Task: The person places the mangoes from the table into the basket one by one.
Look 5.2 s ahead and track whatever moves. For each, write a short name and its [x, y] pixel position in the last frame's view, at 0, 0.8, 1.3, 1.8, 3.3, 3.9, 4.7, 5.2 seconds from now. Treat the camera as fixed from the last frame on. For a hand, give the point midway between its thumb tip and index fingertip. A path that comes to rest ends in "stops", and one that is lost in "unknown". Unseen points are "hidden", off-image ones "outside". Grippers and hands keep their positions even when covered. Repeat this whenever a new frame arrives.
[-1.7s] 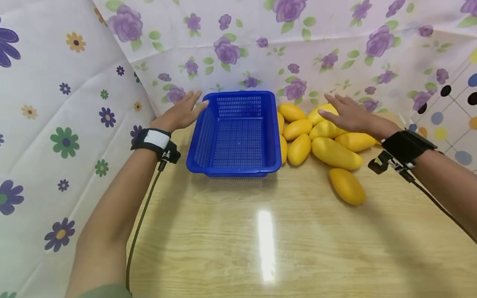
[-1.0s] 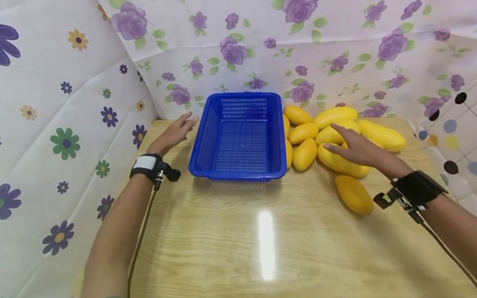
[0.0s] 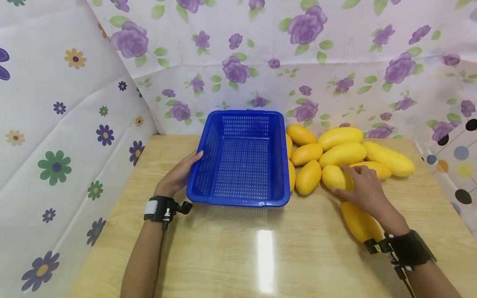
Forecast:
large yellow mango: [343, 181] [343, 182] [342, 182] [348, 180] [345, 169] [343, 162] [325, 153] [319, 151]
left hand: [203, 148] [203, 152] [202, 157] [200, 156] stops
right hand: [332, 177] [332, 177] [334, 178] [340, 177] [338, 166] [335, 160] [317, 150] [312, 149]

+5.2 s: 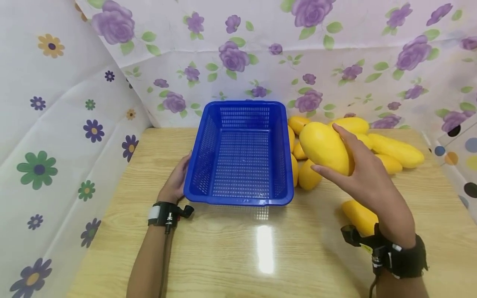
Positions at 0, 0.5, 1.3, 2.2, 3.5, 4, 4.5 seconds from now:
large yellow mango: [327, 149] [303, 144] [282, 141] [258, 151] [246, 165] [242, 176] [244, 179]
right hand: [319, 145] [297, 143] [275, 139] [253, 150] [239, 164] [236, 175] [237, 180]

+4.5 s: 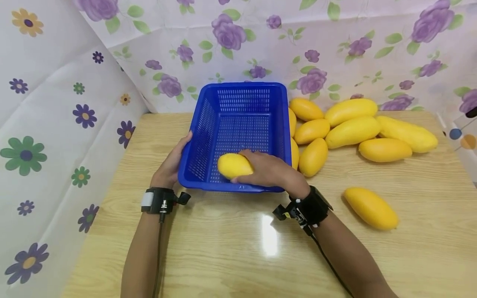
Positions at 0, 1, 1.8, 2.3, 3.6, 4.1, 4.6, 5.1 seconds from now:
right hand: [233, 168] [233, 167] [242, 155] [260, 137] [331, 105] [343, 99] [348, 108] [346, 120]

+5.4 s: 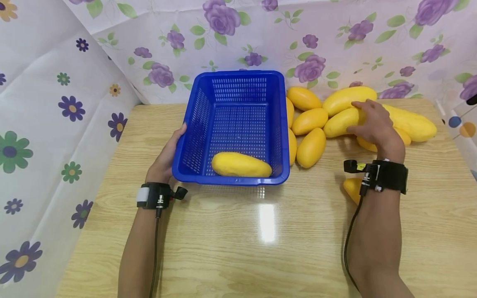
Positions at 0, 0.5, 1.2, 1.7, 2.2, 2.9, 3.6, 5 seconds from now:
large yellow mango: [348, 121] [348, 124] [349, 126] [354, 118] [351, 104] [336, 91] [286, 94] [240, 137]
right hand: [344, 116] [343, 120] [348, 122] [356, 112] [351, 100] [342, 91] [294, 88] [241, 138]

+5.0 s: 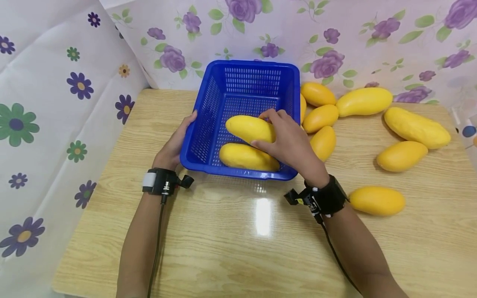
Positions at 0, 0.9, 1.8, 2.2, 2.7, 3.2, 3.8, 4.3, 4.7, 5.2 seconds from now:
small orange-yellow mango: [323, 143] [323, 143] [323, 143] [323, 143] [323, 143] [323, 143] [324, 146] [325, 148] [327, 150] [331, 150]
right hand: [253, 131] [250, 133] [253, 132] [253, 130] [298, 101] [325, 109] [319, 137] [317, 143] [319, 147] [322, 145]

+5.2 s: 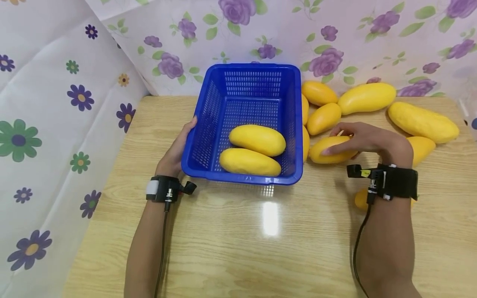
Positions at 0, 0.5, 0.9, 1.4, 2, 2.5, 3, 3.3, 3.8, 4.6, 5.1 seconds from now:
small orange-yellow mango: [333, 150] [347, 135] [350, 115] [314, 96] [275, 104] [258, 116] [260, 115] [261, 113] [261, 114] [261, 119] [261, 119]
right hand: [324, 145] [340, 132] [343, 112] [310, 95] [272, 104] [250, 115] [252, 114] [253, 112] [256, 111] [258, 116] [256, 119]

